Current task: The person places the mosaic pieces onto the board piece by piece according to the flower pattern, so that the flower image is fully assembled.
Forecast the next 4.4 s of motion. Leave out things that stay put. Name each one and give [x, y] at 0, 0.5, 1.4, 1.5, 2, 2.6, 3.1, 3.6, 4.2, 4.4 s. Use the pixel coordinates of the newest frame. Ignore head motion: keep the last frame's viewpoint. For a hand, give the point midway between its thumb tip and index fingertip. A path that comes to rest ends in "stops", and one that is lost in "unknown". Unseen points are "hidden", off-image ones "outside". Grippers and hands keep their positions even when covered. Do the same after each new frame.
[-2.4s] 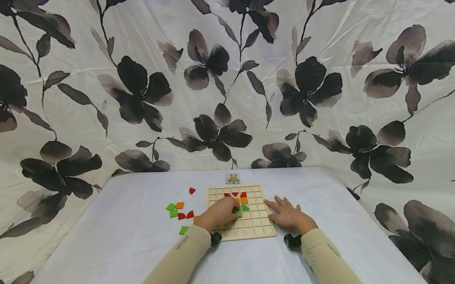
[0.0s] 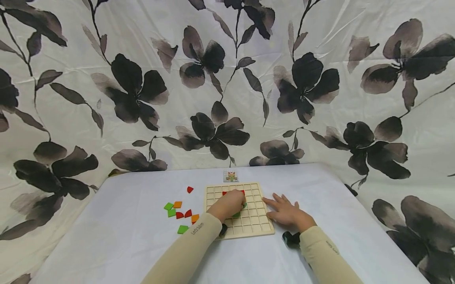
red quarter-circle tile: [179, 215] [179, 215] [179, 215] [179, 215] [180, 215] [181, 212] [205, 207] [220, 210] [228, 214] [228, 215]
left hand: [234, 205] [204, 196] [173, 203] [172, 203] [174, 214] [177, 212] [201, 207] [215, 211] [223, 213] [222, 215]

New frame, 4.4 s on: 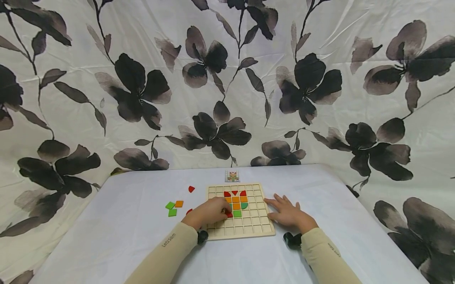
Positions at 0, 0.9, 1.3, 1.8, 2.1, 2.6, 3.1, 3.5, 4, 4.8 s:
red quarter-circle tile: [188, 211] hidden hidden [190, 212] [191, 211] [197, 206] [217, 203] [230, 207] [243, 210] [246, 214]
left hand: [224, 215] [209, 207] [192, 208] [186, 212] [186, 212] [194, 206] [213, 201] [225, 204] [238, 207] [241, 210]

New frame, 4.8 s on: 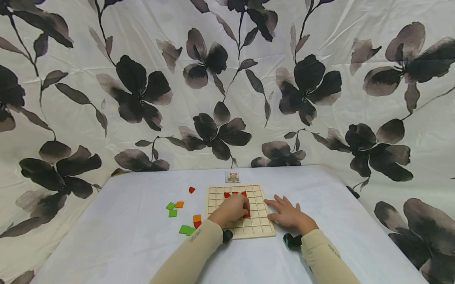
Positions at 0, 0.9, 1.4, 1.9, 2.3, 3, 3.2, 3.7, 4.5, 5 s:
green square tile: [171, 206] [171, 206] [171, 206] hidden hidden [169, 206] [168, 205] [184, 201] [206, 208] [216, 212]
left hand: [241, 211] [241, 212] [221, 205] [189, 206] [170, 204] [165, 207] [165, 206] [181, 200] [204, 207] [213, 212]

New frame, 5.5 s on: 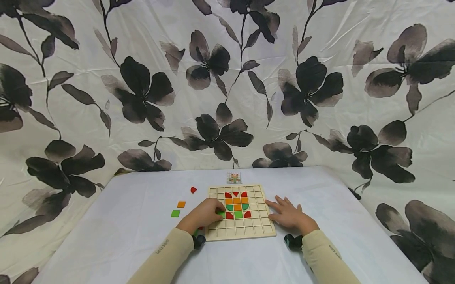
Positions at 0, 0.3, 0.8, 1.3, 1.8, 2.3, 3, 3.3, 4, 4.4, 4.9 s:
green square tile: [175, 213] [175, 213] [175, 213] [175, 213] [175, 213] [175, 212] [179, 212] [186, 212] [211, 208] [225, 209] [238, 211]
left hand: [218, 214] [219, 215] [218, 214] [206, 210] [187, 209] [173, 213] [175, 212] [183, 211] [208, 208] [222, 209] [233, 211]

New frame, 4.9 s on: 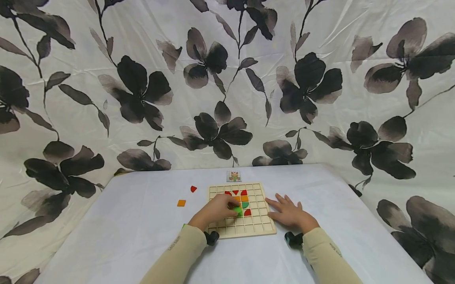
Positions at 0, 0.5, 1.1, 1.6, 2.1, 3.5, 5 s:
green square tile: [237, 210] [246, 209] [254, 209] stops
green square tile: [186, 228] [186, 228] [186, 228] [186, 228] [186, 228] [186, 228] [197, 219]
left hand: [233, 209] [242, 208] [248, 209] [251, 212] [249, 213] [199, 213] [193, 218]

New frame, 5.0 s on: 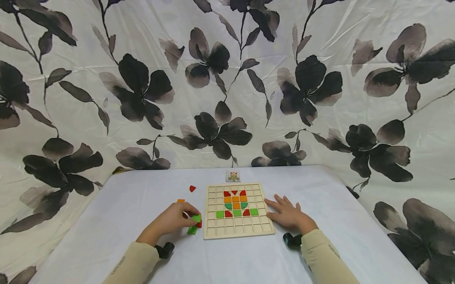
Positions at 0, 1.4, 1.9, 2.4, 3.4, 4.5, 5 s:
green square tile: [196, 219] [233, 217] [238, 220] stops
left hand: [192, 217] [229, 218] [233, 220] [233, 222] [203, 207] [190, 217] [188, 214]

